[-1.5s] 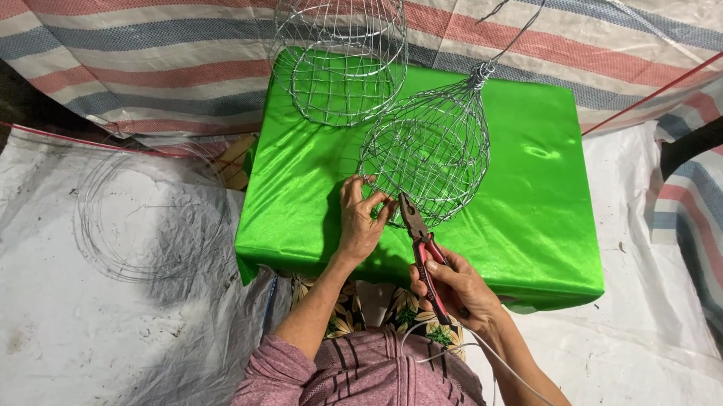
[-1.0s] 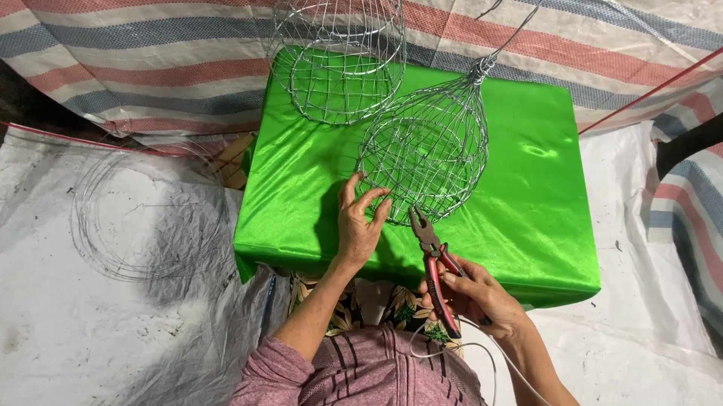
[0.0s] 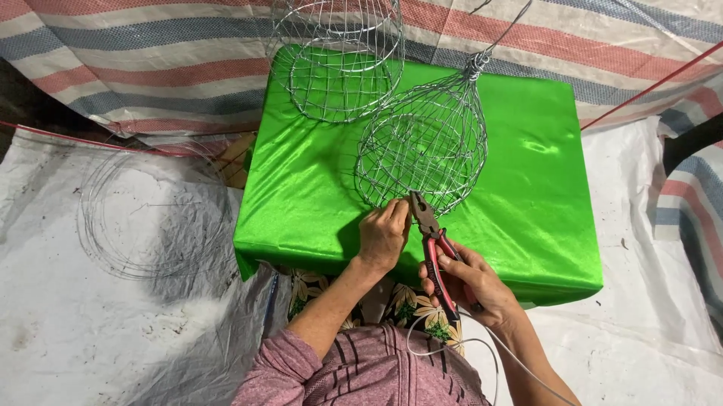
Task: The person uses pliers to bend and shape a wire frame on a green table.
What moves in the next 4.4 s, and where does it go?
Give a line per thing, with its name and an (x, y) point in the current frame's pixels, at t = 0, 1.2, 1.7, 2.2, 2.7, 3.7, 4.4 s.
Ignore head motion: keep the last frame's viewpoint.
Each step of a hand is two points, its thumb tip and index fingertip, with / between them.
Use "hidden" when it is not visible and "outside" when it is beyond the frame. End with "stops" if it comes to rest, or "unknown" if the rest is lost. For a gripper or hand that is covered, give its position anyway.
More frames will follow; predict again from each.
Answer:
red and black pliers: (434, 240) (419, 240) (410, 232) (411, 230) (454, 231) (454, 228) (514, 143)
left hand: (404, 211)/(406, 213) (380, 201)/(385, 183) (381, 198)/(388, 189) (391, 195)/(391, 193) (395, 199)/(392, 198) (399, 198)/(389, 201) (378, 145)/(373, 144)
right hand: (439, 259)/(434, 255) (428, 264)/(419, 254) (417, 253)/(405, 243) (414, 250)/(407, 244) (459, 255)/(447, 245) (459, 253)/(452, 246) (508, 152)/(510, 146)

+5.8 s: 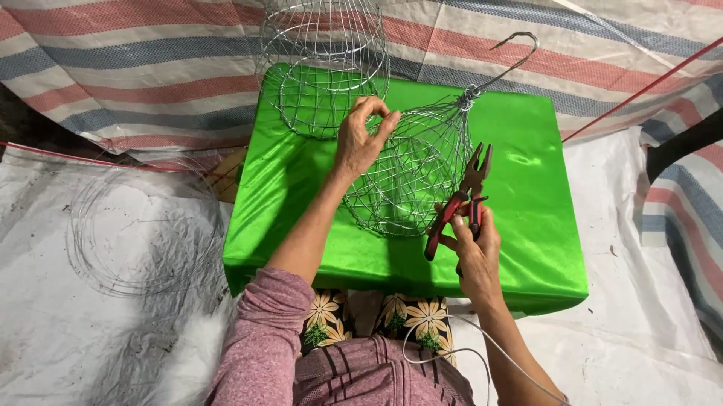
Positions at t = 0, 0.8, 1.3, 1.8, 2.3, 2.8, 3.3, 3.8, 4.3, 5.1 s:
red and black pliers: (468, 195) (436, 251) (429, 240) (429, 245) (442, 252) (415, 263) (412, 252) (443, 239) (448, 214) (448, 210)
left hand: (397, 115)/(387, 121) (390, 208)/(390, 209) (392, 207)/(388, 215) (392, 208)/(389, 213) (388, 213)/(388, 214) (388, 213)/(387, 215) (387, 213)/(383, 220) (387, 209)/(386, 207) (432, 178)/(406, 147) (433, 174)/(407, 163)
right hand: (458, 215)/(459, 212) (449, 272)/(436, 267) (436, 263)/(428, 257) (438, 270)/(431, 263) (446, 280)/(433, 264) (427, 286)/(420, 281) (419, 274)/(415, 269) (446, 269)/(442, 263) (456, 238)/(446, 233) (453, 235)/(446, 230)

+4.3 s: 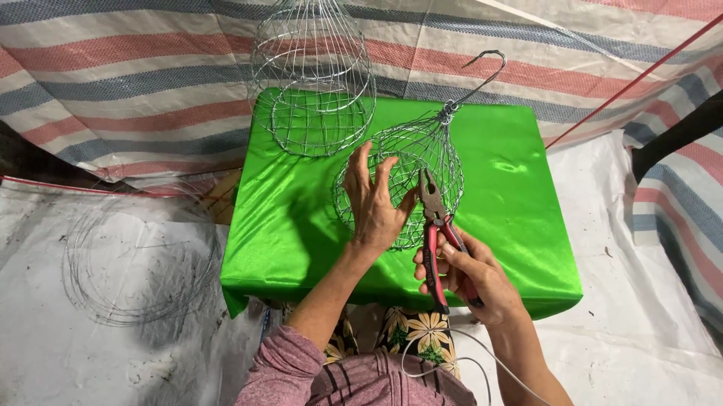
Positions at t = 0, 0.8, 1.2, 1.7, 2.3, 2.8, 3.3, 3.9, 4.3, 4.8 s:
red and black pliers: (437, 223) (437, 219) (438, 223) (479, 242) (449, 250) (435, 235) (433, 231) (431, 233) (428, 232) (421, 234)
left hand: (421, 189)/(395, 161) (422, 186)/(397, 177) (419, 185)/(397, 179) (400, 163)/(389, 171) (376, 160)/(372, 158) (398, 191)/(394, 191) (397, 195)/(390, 195) (400, 191)/(397, 197) (402, 192)/(395, 198) (392, 183)/(393, 193)
right hand: (447, 246)/(437, 242) (444, 243)/(437, 239) (447, 249)/(439, 245) (482, 272)/(471, 263) (451, 278)/(443, 268) (442, 266)/(428, 254) (442, 257)/(433, 253) (443, 259)/(433, 256) (439, 257)/(428, 253) (427, 259)/(420, 255)

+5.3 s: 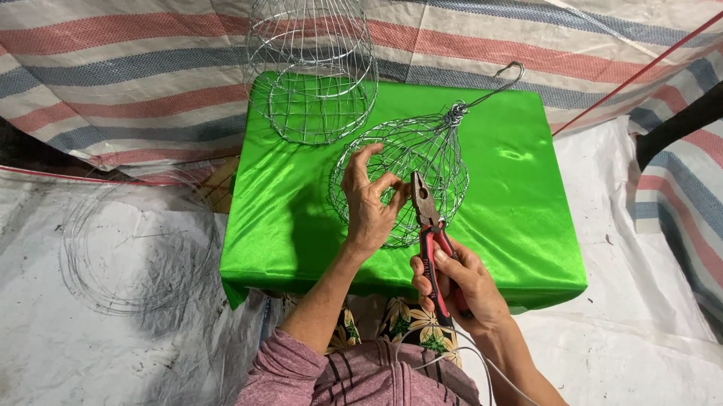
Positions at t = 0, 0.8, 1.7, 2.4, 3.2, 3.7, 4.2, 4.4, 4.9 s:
red and black pliers: (430, 229) (440, 219) (448, 241) (443, 231) (487, 264) (475, 260) (447, 255) (446, 252) (442, 244)
teardrop wire cage with hook: (403, 174) (404, 174) (405, 174) (404, 175) (425, 174) (420, 183) stops
left hand: (413, 184)/(401, 190) (413, 183)/(401, 190) (416, 193)/(404, 196) (415, 193)/(404, 195) (401, 168)/(397, 183) (408, 177)/(400, 167) (419, 203)/(415, 194) (421, 199)/(413, 200) (425, 202)/(415, 200)
right hand: (432, 253)/(430, 252) (443, 246)/(435, 242) (454, 269)/(446, 259) (445, 262)/(433, 244) (496, 294)/(475, 290) (475, 286)/(459, 279) (452, 284)/(434, 272) (452, 276)/(434, 269) (445, 267)/(425, 261)

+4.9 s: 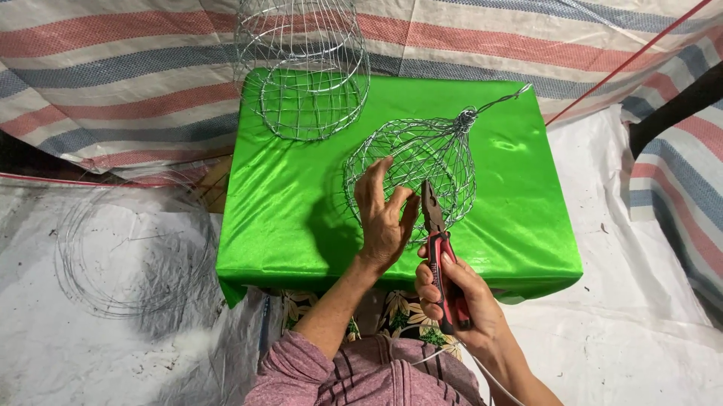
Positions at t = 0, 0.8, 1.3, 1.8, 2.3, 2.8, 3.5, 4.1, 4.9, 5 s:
red and black pliers: (437, 236) (471, 248) (454, 239) (444, 228) (447, 228) (464, 240) (463, 235) (476, 269) (434, 258) (435, 255)
left hand: (420, 194)/(410, 192) (417, 195)/(407, 188) (428, 196)/(421, 191) (426, 206)/(423, 204) (426, 203)/(421, 203) (432, 186)/(412, 170) (462, 162)/(435, 120) (407, 192)/(392, 177) (401, 213)/(395, 209) (400, 211)/(396, 213)
right hand: (441, 258)/(421, 253) (472, 272)/(464, 264) (460, 267)/(443, 257) (442, 252)/(432, 244) (450, 251)/(441, 244) (468, 266)/(453, 256) (463, 253)/(460, 256) (486, 298)/(469, 288) (444, 285)/(428, 273) (445, 280)/(427, 268)

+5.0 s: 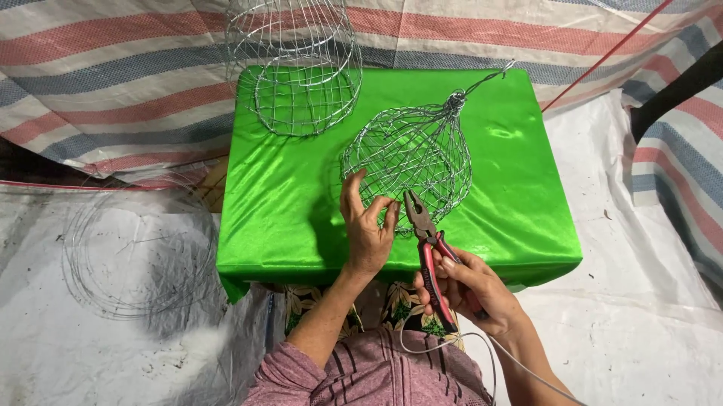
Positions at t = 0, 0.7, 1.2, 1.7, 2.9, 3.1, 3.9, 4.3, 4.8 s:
red and black pliers: (429, 241) (436, 244) (497, 239) (490, 238) (448, 237) (446, 236) (449, 237) (479, 231) (472, 219)
teardrop wire cage with hook: (409, 164) (409, 160) (417, 151) (424, 148) stops
left hand: (394, 200)/(391, 203) (397, 197)/(394, 204) (377, 166)/(379, 178) (386, 153)/(385, 160) (417, 192)/(412, 197) stops
right hand: (440, 266)/(422, 255) (449, 270)/(432, 266) (507, 269)/(493, 266) (493, 264)/(481, 253) (452, 259)/(441, 252) (454, 259)/(441, 249) (460, 261)/(443, 248) (486, 253)/(477, 252) (476, 240)/(464, 236)

